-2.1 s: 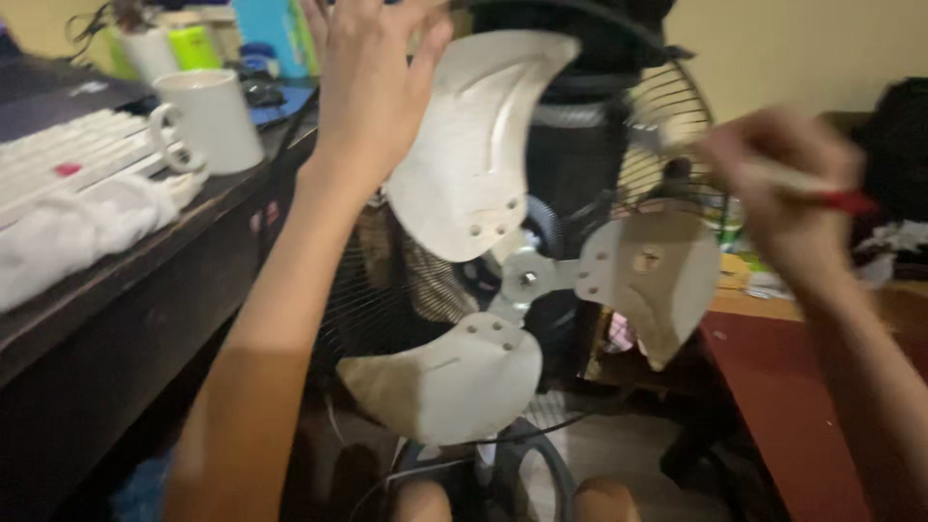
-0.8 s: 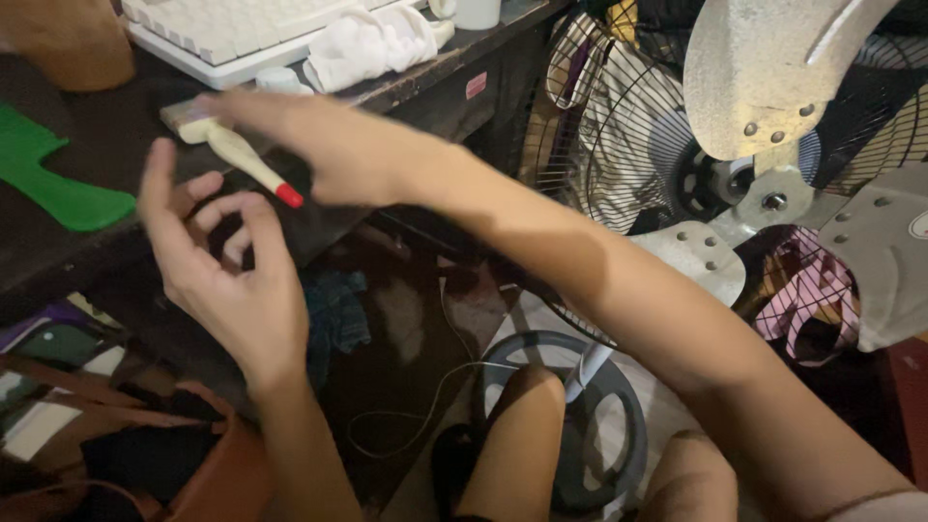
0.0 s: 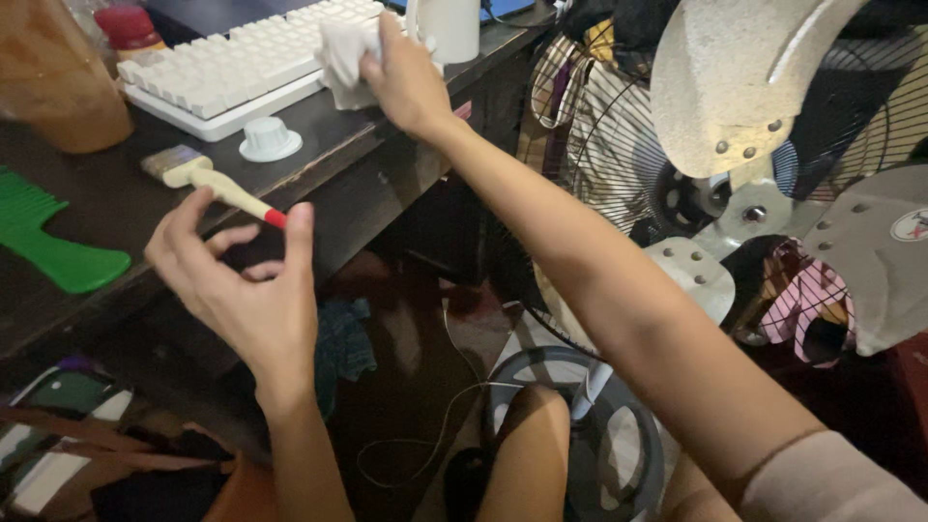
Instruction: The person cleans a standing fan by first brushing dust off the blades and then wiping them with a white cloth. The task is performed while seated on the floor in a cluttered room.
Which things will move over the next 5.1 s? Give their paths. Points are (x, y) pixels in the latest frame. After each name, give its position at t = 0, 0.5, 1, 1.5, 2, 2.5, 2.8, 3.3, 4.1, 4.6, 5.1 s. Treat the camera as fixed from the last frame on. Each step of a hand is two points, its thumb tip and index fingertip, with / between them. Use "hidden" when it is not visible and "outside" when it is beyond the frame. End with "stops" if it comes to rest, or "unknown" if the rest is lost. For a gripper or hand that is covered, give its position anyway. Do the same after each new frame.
white cloth: (352, 61) (664, 289) (821, 352) (787, 338) (728, 235) (690, 248) (703, 258) outside (766, 294) (642, 301) (670, 300)
standing fan with three metal blades: (754, 215) (754, 215) (754, 215) (754, 215) (715, 211) (711, 230) (713, 226) (712, 220) (725, 224) (723, 215) (733, 219)
left hand: (299, 212)/(212, 190) (671, 276)/(650, 217) (801, 386)/(820, 345) (705, 374)/(691, 351) (511, 321)/(499, 297) (502, 322)/(501, 303) (505, 324)/(507, 300) (503, 326)/(508, 304) (508, 321)/(510, 306) (511, 325)/(515, 314) (525, 341)/(534, 331)
right hand: (366, 56)/(380, 39) (695, 257)/(691, 227) (866, 332)/(828, 314) (792, 321)/(845, 297) (716, 287)/(708, 222) (680, 278)/(672, 221) (687, 270)/(693, 214) outside (719, 306)/(756, 246) (640, 329)/(643, 274) (647, 330)/(647, 273)

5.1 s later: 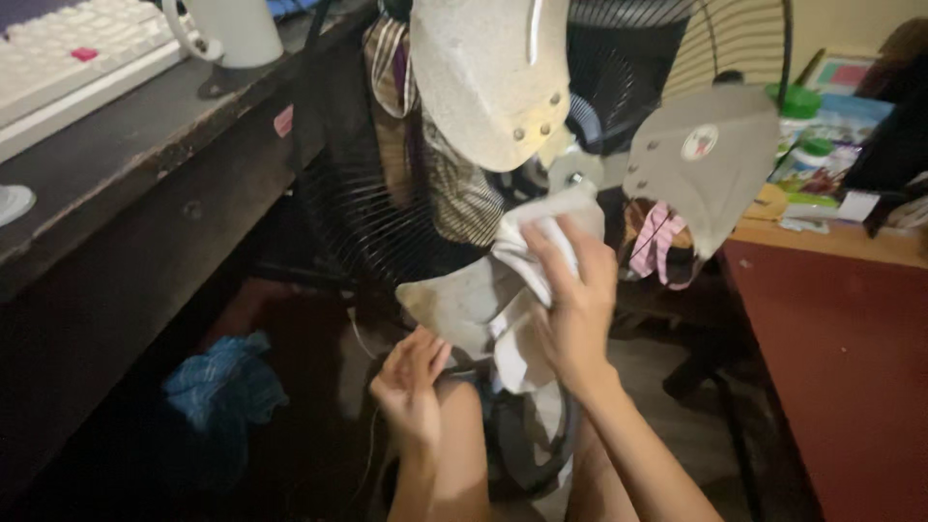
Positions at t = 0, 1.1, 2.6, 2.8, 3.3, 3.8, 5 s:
white cloth: (529, 276) (623, 347) (715, 364) (737, 362) (528, 313) (463, 341) (492, 345)
standing fan with three metal blades: (576, 180) (574, 181) (529, 260) (529, 260) (569, 189) (576, 179) (576, 179)
left hand: (419, 345)/(427, 331) (418, 356)/(440, 343) (445, 432)/(435, 405) (395, 423)/(391, 412) (404, 349)/(418, 323) (395, 350)/(436, 317) (389, 367)/(434, 325)
right hand: (523, 305)/(507, 252) (641, 308)/(621, 289) (741, 333)/(735, 295) (755, 341)/(761, 292) (505, 352)/(488, 314) (488, 359)/(477, 312) (511, 359)/(496, 320)

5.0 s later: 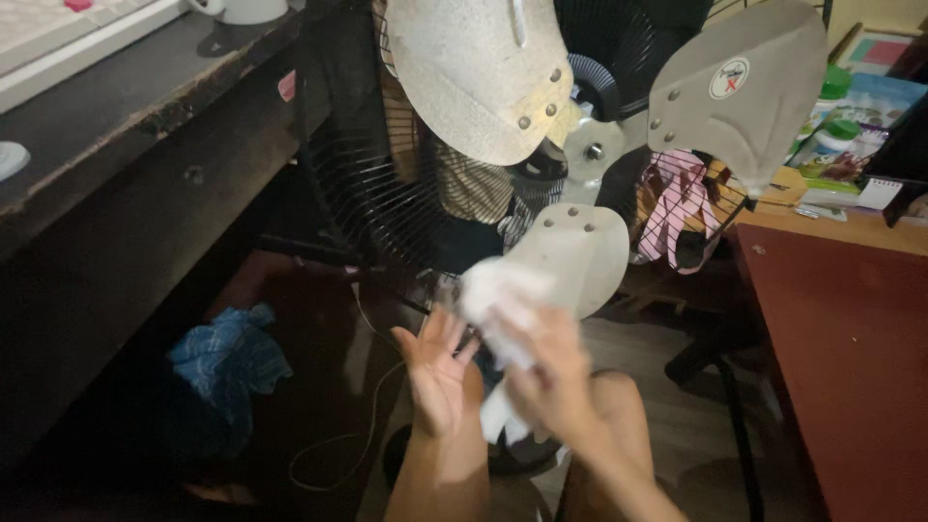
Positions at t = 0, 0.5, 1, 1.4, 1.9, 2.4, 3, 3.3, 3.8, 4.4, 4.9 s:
white cloth: (505, 316) (628, 247) (552, 260) (466, 295) (511, 310) (623, 236) (677, 346) (626, 240) (669, 271) (614, 298) (606, 290)
left hand: (397, 338)/(441, 299) (392, 329)/(437, 297) (404, 340)/(418, 301) (388, 331)/(447, 297) (399, 337)/(443, 300) (402, 336)/(445, 297) (404, 332)/(448, 292) (405, 335)/(446, 294) (397, 336)/(445, 297) (390, 332)/(441, 296) (387, 324)/(438, 294)
right hand: (522, 331)/(510, 291) (585, 302)/(576, 245) (544, 287)/(546, 237) (484, 342)/(475, 301) (542, 323)/(537, 284) (608, 304)/(597, 249) (728, 303)/(697, 301) (642, 254)/(655, 212) (667, 268)/(672, 246) (651, 259)/(630, 246) (632, 253)/(624, 233)

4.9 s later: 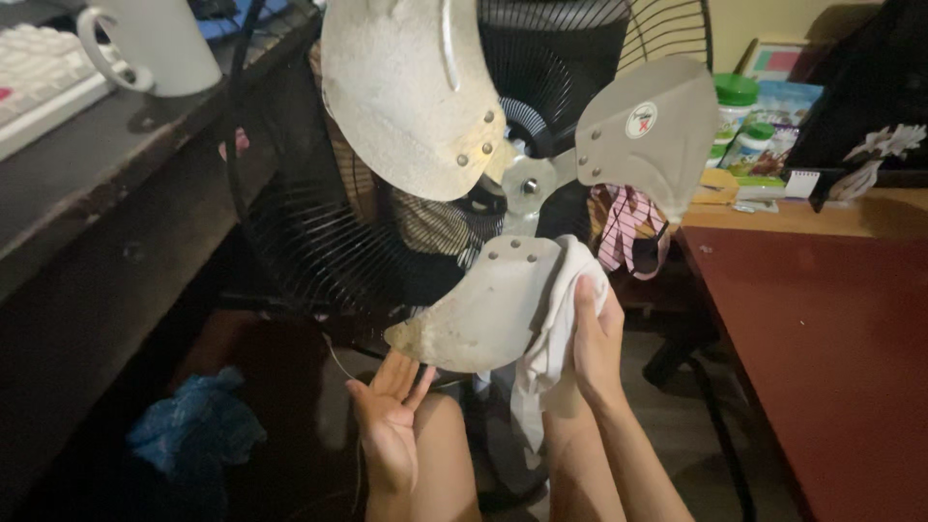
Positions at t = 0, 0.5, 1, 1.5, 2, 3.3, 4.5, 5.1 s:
white cloth: (558, 319) (560, 305) (560, 279) (572, 295) (622, 296) (651, 209) (531, 189) (501, 256)
standing fan with three metal blades: (529, 186) (525, 193) (538, 195) (532, 182) (637, 157) (602, 186) (588, 155) (592, 177)
left hand: (344, 382)/(398, 341) (350, 377)/(403, 358) (356, 379)/(414, 358) (396, 369)/(439, 355) (459, 342)/(487, 323) (458, 329)/(461, 325) (407, 186)/(417, 187) (423, 199)/(428, 203)
right hand: (576, 280)/(568, 262) (581, 274)/(561, 277) (572, 245)/(561, 242) (581, 276)/(584, 259) (628, 264)/(628, 253) (631, 218)/(622, 170) (552, 218)/(544, 162) (523, 237)/(495, 188)

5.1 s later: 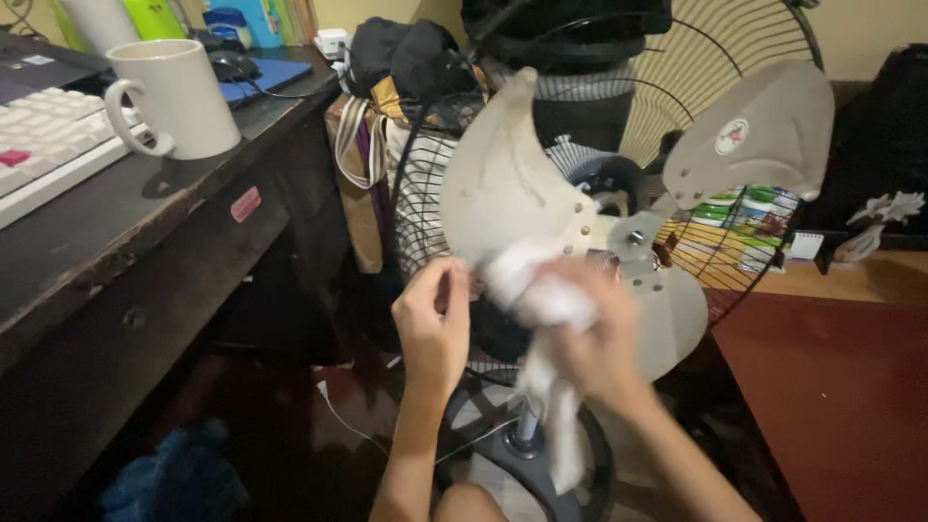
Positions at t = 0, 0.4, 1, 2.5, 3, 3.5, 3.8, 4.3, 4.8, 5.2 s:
white cloth: (544, 319) (566, 339) (481, 283) (531, 234) (551, 250) (605, 237) (568, 228) (608, 222) (648, 287) (645, 257)
standing fan with three metal blades: (635, 239) (635, 237) (631, 241) (616, 222) (625, 231) (636, 221) (639, 235) (641, 228) (640, 228) (648, 235)
left hand: (460, 258)/(463, 261) (462, 265)/(468, 265) (408, 260)/(450, 247) (392, 273)/(452, 268) (414, 299)/(463, 291) (470, 303)/(475, 298) (474, 303)/(475, 300) (482, 302)/(482, 300) (479, 306)/(480, 304) (481, 313)/(480, 309)
right hand: (565, 299)/(540, 250) (582, 304)/(558, 283) (500, 321)/(466, 277) (544, 231)/(507, 187) (553, 257)/(520, 224) (603, 268)/(586, 213) (590, 256)/(557, 195) (603, 243)/(601, 183) (682, 253)/(662, 224) (636, 270)/(637, 219)

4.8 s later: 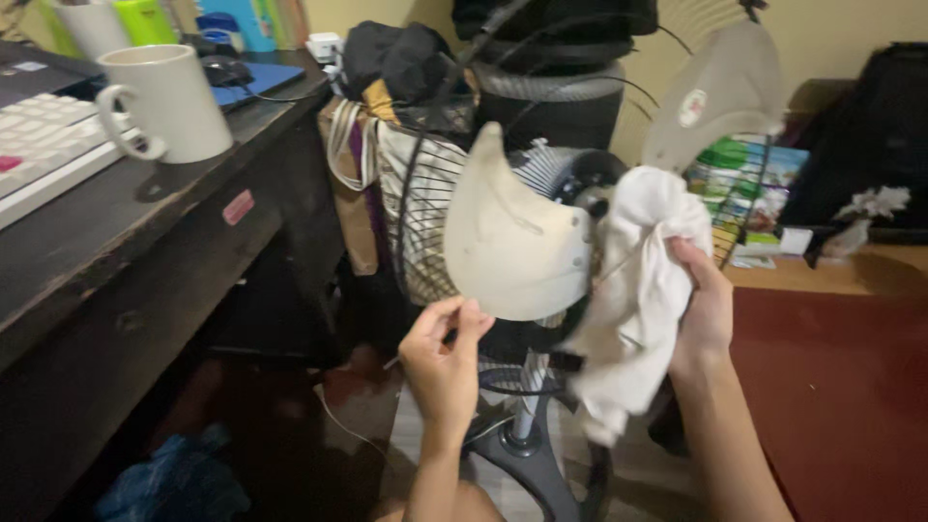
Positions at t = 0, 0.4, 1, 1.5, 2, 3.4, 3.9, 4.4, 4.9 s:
white cloth: (641, 283) (636, 253) (537, 306) (567, 320) (557, 327) (470, 238) (484, 207) (488, 228) (500, 235)
left hand: (474, 305)/(476, 303) (477, 311)/(476, 308) (477, 309)/(473, 305) (461, 301)/(462, 299) (463, 301)/(464, 298) (458, 298)/(460, 290) (457, 297)/(457, 291) (457, 300)/(457, 295) (462, 312)/(466, 312)
right hand: (673, 248)/(653, 220) (627, 265)/(627, 216) (543, 333)/(535, 298) (585, 319)/(566, 267) (548, 363)/(522, 322) (477, 237)/(439, 185) (489, 206)/(457, 153) (499, 214)/(470, 166) (521, 268)/(475, 223)

